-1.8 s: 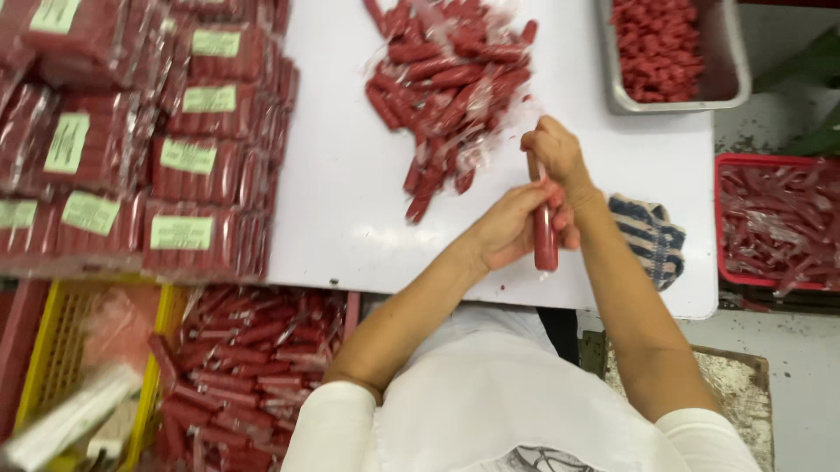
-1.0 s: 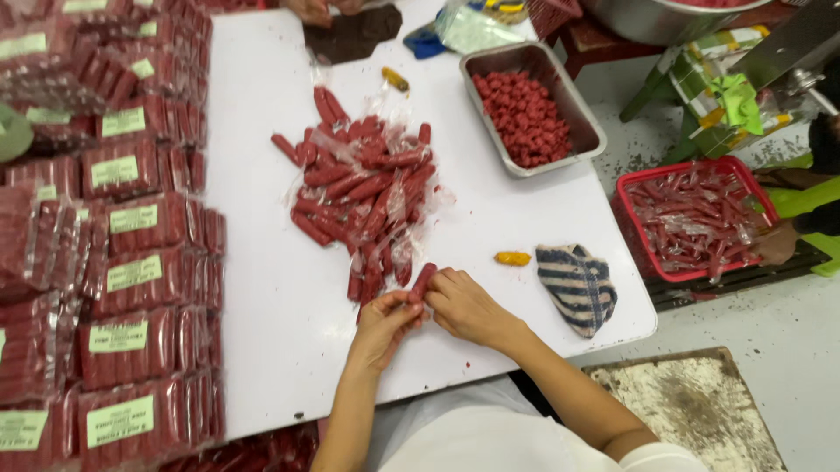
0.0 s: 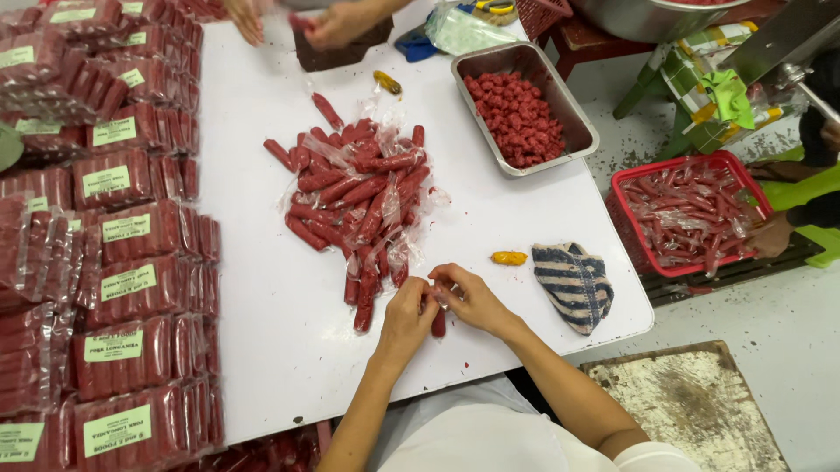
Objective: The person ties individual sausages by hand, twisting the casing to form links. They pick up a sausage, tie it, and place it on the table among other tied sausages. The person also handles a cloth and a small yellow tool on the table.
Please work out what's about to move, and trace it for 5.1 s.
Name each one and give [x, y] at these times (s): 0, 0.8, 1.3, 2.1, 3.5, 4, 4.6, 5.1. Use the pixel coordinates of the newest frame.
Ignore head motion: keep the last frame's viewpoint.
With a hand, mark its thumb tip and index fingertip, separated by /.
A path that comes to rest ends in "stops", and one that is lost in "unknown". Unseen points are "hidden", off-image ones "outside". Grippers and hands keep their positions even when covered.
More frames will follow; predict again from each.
red sausage in clear casing: hidden hidden hidden [433, 278] [459, 307] [389, 351] [440, 272] [404, 281]
left hand: [429, 297]/[429, 297] [447, 313]/[444, 309] [458, 305]/[462, 304] [433, 271]/[440, 275] [476, 268]/[475, 287] [396, 326]/[408, 327] [458, 267]/[459, 265] [418, 283]/[412, 276]
right hand: [437, 290]/[432, 277] [450, 291]/[445, 289] [475, 254]/[474, 254] [449, 266]/[436, 256] [502, 212]/[508, 203] [539, 130]/[532, 107] [504, 275]/[480, 261] [427, 292]/[427, 287]

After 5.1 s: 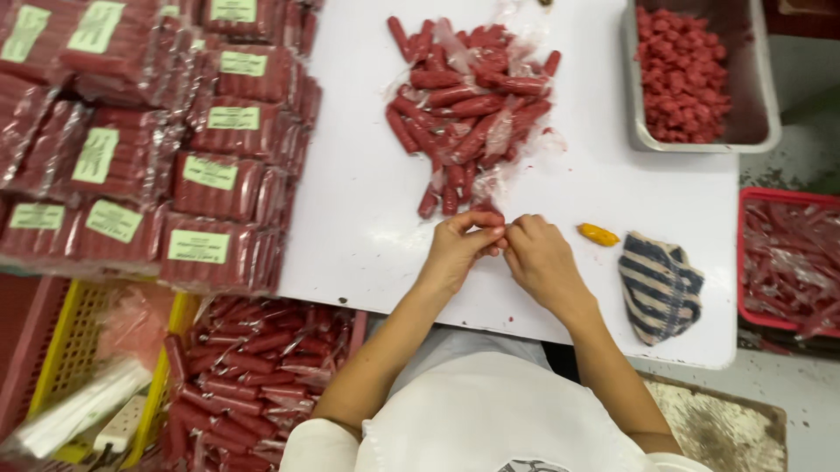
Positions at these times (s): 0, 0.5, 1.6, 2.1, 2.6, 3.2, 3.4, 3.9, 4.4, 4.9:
red sausage in clear casing: [488, 226] [527, 245] [517, 258] [461, 262] hidden hidden hidden hidden hidden hidden
red sausage in clear casing: hidden hidden hidden hidden [521, 149] [519, 246] [480, 233] [547, 243] [499, 244] [502, 154]
left hand: [502, 233]/[498, 224] [529, 246]/[526, 242] [523, 255]/[514, 256] [478, 252]/[479, 250] [477, 237]/[479, 205] [544, 209]/[550, 234] [488, 203]/[507, 220] [571, 220]/[573, 231] [517, 207]/[513, 225] [518, 146]/[523, 139]
right hand: [507, 245]/[509, 241] [543, 241]/[530, 236] [532, 228]/[526, 238] [544, 172]/[537, 166] [560, 143]/[569, 144] [573, 165]/[559, 162] [522, 202]/[487, 166] [569, 223]/[592, 219] [639, 137]/[644, 137] [562, 156]/[533, 123]

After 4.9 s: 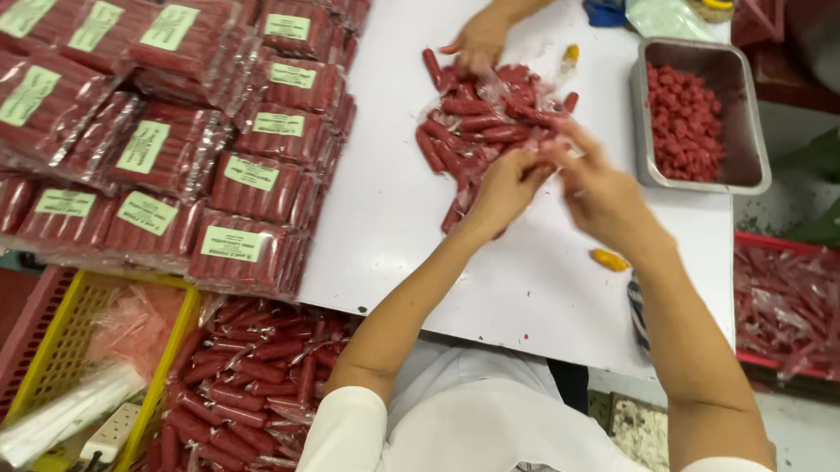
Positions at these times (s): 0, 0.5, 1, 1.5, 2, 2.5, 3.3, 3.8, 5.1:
red sausage in clear casing: [525, 173] [541, 231] [536, 271] [524, 278] [503, 282] [485, 288] hidden hidden hidden
red sausage in clear casing: hidden hidden hidden hidden hidden hidden [565, 293] [489, 264] [503, 249]
left hand: [541, 167]/[545, 162] [532, 268]/[531, 257] [537, 274]/[535, 269] [529, 265]/[528, 264] [519, 283]/[512, 278] [504, 277]/[503, 282] [595, 248]/[600, 268] [501, 239]/[514, 244] [524, 249]/[522, 249]
right hand: [581, 177]/[560, 145] [537, 276]/[541, 273] [543, 270]/[542, 273] [540, 272]/[531, 264] [519, 261]/[515, 265] [547, 204]/[550, 209] [615, 218]/[622, 233] [557, 244]/[519, 197] [553, 250]/[539, 224]

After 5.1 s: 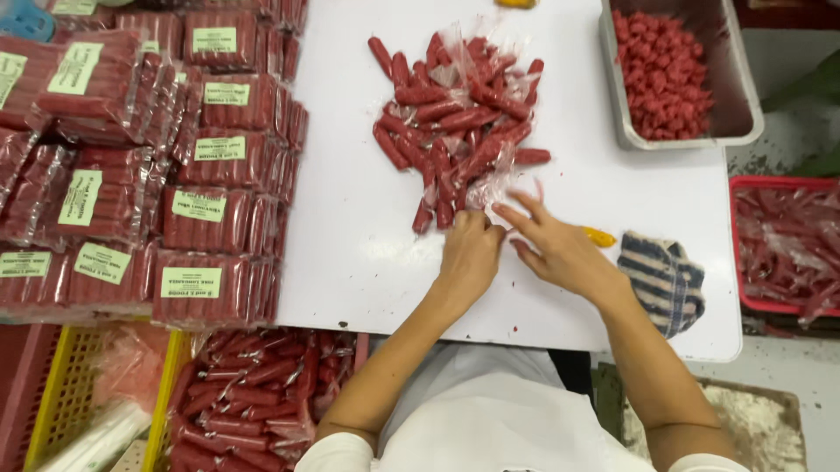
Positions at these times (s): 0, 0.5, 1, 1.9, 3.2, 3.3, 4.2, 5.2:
red sausage in clear casing: [478, 240] [496, 277] [492, 287] [508, 266] hidden hidden hidden hidden
red sausage in clear casing: hidden hidden hidden hidden [510, 267] [494, 262] [532, 243] [463, 240]
left hand: [499, 238]/[499, 237] [502, 270]/[498, 256] [491, 268]/[490, 270] [515, 260]/[514, 253] [524, 240]/[539, 254] [509, 239]/[522, 245] [550, 212]/[545, 234] [473, 262]/[469, 255]
right hand: [531, 235]/[509, 210] [520, 271]/[509, 274] [501, 271]/[498, 259] [528, 237]/[526, 239] [565, 239]/[549, 203] [530, 249]/[514, 220] [647, 124]/[645, 112] [478, 270]/[480, 268]

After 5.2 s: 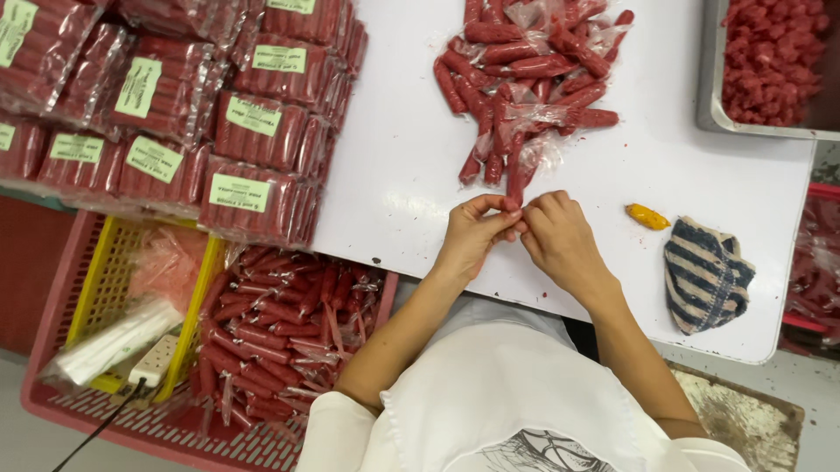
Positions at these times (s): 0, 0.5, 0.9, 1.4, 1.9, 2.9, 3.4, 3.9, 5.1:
red sausage in clear casing: [513, 191] [538, 220] [513, 229] [553, 236] [491, 225] hidden hidden hidden hidden
red sausage in clear casing: [592, 118] [592, 118] [592, 118] [592, 118] [592, 118] [538, 237] [524, 201] [582, 234] [532, 237]
left hand: [520, 216]/[516, 208] [536, 225]/[536, 219] [507, 219]/[507, 220] [561, 235]/[558, 233] [506, 221]/[508, 220] [563, 207]/[571, 226] [528, 189]/[532, 196] [627, 201]/[613, 214] [541, 218]/[539, 209]
right hand: [523, 225]/[526, 224] [547, 223]/[545, 219] [521, 224]/[515, 216] [566, 217]/[561, 221] [543, 155]/[544, 150] [641, 162]/[648, 144] [534, 193]/[547, 190] [697, 153]/[702, 158] [559, 219]/[539, 215]

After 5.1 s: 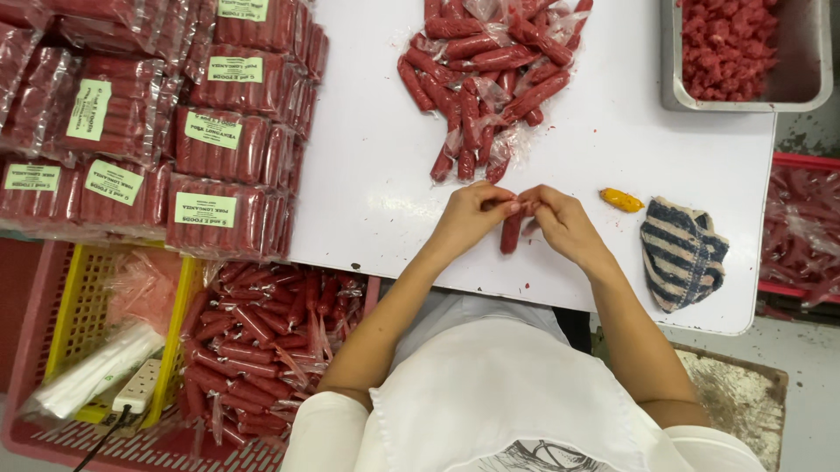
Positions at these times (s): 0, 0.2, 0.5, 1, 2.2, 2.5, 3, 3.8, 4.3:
red sausage in clear casing: [512, 228] [514, 218] [497, 228] [493, 228] hidden hidden hidden hidden hidden
red sausage in clear casing: [537, 96] [537, 96] [537, 96] [537, 96] [487, 199] [535, 251] [515, 208] [621, 178] [519, 173]
left hand: [518, 209]/[515, 200] [523, 211]/[520, 204] [496, 208]/[496, 210] [498, 203]/[499, 205] [460, 206]/[452, 167] [560, 218]/[557, 242] [525, 197]/[533, 205] [664, 135]/[648, 148] [543, 178]/[541, 177]
right hand: [535, 208]/[515, 206] [534, 206]/[524, 201] [511, 219]/[502, 203] [511, 204]/[506, 201] [488, 170]/[473, 170] [603, 153]/[588, 157] [527, 209]/[522, 180] [715, 93]/[720, 93] [566, 182]/[555, 154]

